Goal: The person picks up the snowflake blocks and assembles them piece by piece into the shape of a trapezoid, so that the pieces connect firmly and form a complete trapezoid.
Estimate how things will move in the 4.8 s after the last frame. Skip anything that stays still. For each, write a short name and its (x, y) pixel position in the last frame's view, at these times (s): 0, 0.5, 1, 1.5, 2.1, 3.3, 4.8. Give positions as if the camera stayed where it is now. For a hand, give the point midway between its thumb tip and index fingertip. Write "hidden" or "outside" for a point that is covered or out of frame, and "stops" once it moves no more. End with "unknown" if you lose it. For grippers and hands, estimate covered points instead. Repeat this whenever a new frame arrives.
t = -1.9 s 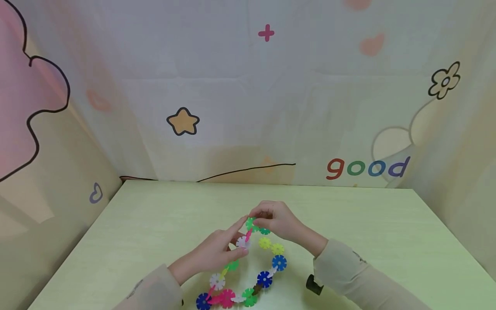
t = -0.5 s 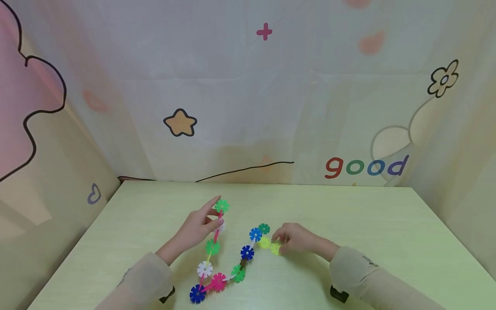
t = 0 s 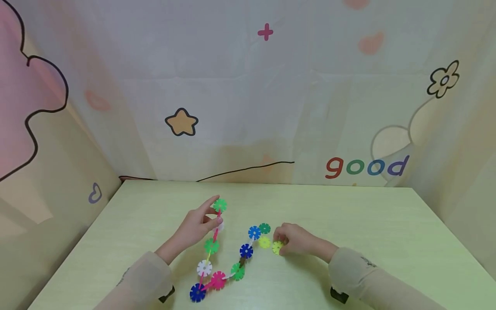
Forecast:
multicolored snowflake block assembly: (212, 246) (218, 246) (224, 248) (226, 249) (228, 251) (233, 254) (216, 244)
yellow snowflake block: (277, 247) (283, 242) (278, 223) (252, 214) (238, 216) (239, 216) (216, 206)
left hand: (226, 204) (230, 203) (230, 204) (231, 205) (234, 206) (238, 207) (216, 202)
right hand: (277, 241) (284, 234) (279, 216) (258, 210) (245, 212) (244, 214) (265, 224)

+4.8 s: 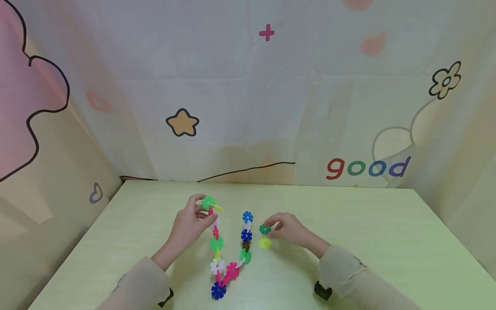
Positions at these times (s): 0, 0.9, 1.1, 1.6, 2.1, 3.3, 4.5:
multicolored snowflake block assembly: (216, 245) (212, 243) (212, 243) (212, 244) (213, 244) (217, 245) (234, 253)
yellow snowflake block: (216, 207) (211, 206) (211, 207) (212, 207) (212, 207) (217, 208) (232, 214)
dark green snowflake block: (265, 229) (265, 229) (265, 229) (265, 229) (264, 230) (270, 224) (245, 220)
left hand: (217, 203) (211, 203) (211, 203) (212, 203) (212, 203) (219, 203) (232, 209)
right hand: (266, 225) (267, 238) (272, 237) (266, 223) (266, 226) (272, 217) (249, 213)

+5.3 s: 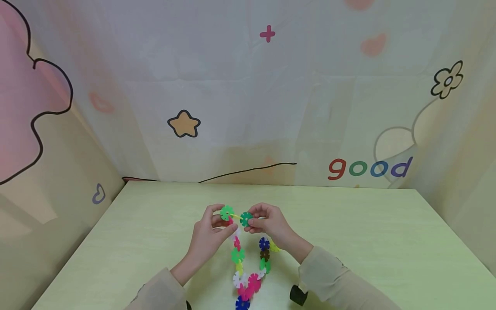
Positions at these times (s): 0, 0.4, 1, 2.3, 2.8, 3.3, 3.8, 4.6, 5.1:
multicolored snowflake block assembly: (238, 256) (240, 257) (246, 259) (241, 257) (233, 251) (233, 252) (235, 253) (247, 255) (249, 257)
dark green snowflake block: (246, 219) (248, 220) (247, 219) (228, 221) (220, 219) (219, 219) (222, 220) (233, 223) (235, 223)
yellow snowflake block: (275, 247) (275, 247) (275, 247) (275, 247) (274, 246) (274, 245) (276, 240) (251, 221) (248, 220)
left hand: (235, 211) (238, 213) (241, 213) (231, 214) (222, 210) (222, 209) (225, 213) (234, 215) (236, 215)
right hand: (250, 213) (252, 213) (250, 212) (266, 224) (272, 238) (274, 239) (277, 231) (256, 215) (253, 214)

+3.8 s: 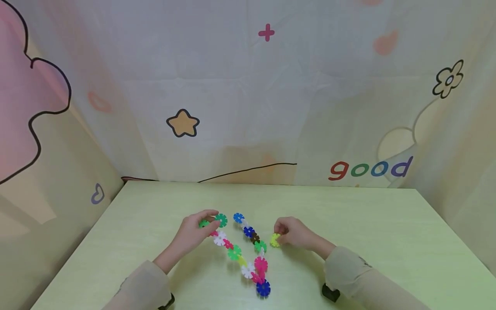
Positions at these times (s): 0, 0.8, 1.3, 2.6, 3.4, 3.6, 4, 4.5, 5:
multicolored snowflake block assembly: (234, 253) (246, 256) (248, 257) (259, 262) (261, 270) (259, 269) (259, 268) (258, 267) (260, 262)
dark green snowflake block: (221, 220) (232, 223) (235, 223) (244, 229) (239, 234) (237, 234) stops
yellow snowflake block: (276, 240) (251, 221) (247, 220) (253, 227) (248, 229) (246, 229) stops
left hand: (225, 213) (233, 215) (235, 215) (245, 220) (251, 227) (249, 227) stops
right hand: (276, 231) (255, 215) (252, 214) (257, 221) (252, 224) (257, 220) (262, 223) (260, 228) (261, 213)

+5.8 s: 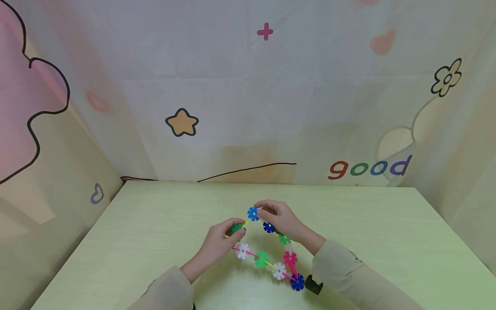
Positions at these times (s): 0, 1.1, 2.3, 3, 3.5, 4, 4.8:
multicolored snowflake block assembly: (262, 259) (262, 265) (264, 269) (254, 252) (262, 246) (285, 232) (297, 231)
dark green snowflake block: (236, 229) (239, 231) (238, 233) (228, 228) (234, 225) (250, 223) (271, 220)
yellow snowflake block: (246, 223) (250, 226) (250, 231) (237, 220) (240, 218) (261, 209) (273, 213)
left hand: (249, 222) (253, 224) (254, 227) (241, 217) (247, 215) (265, 206) (273, 210)
right hand: (257, 205) (261, 211) (260, 214) (285, 233) (285, 230) (305, 214) (315, 212)

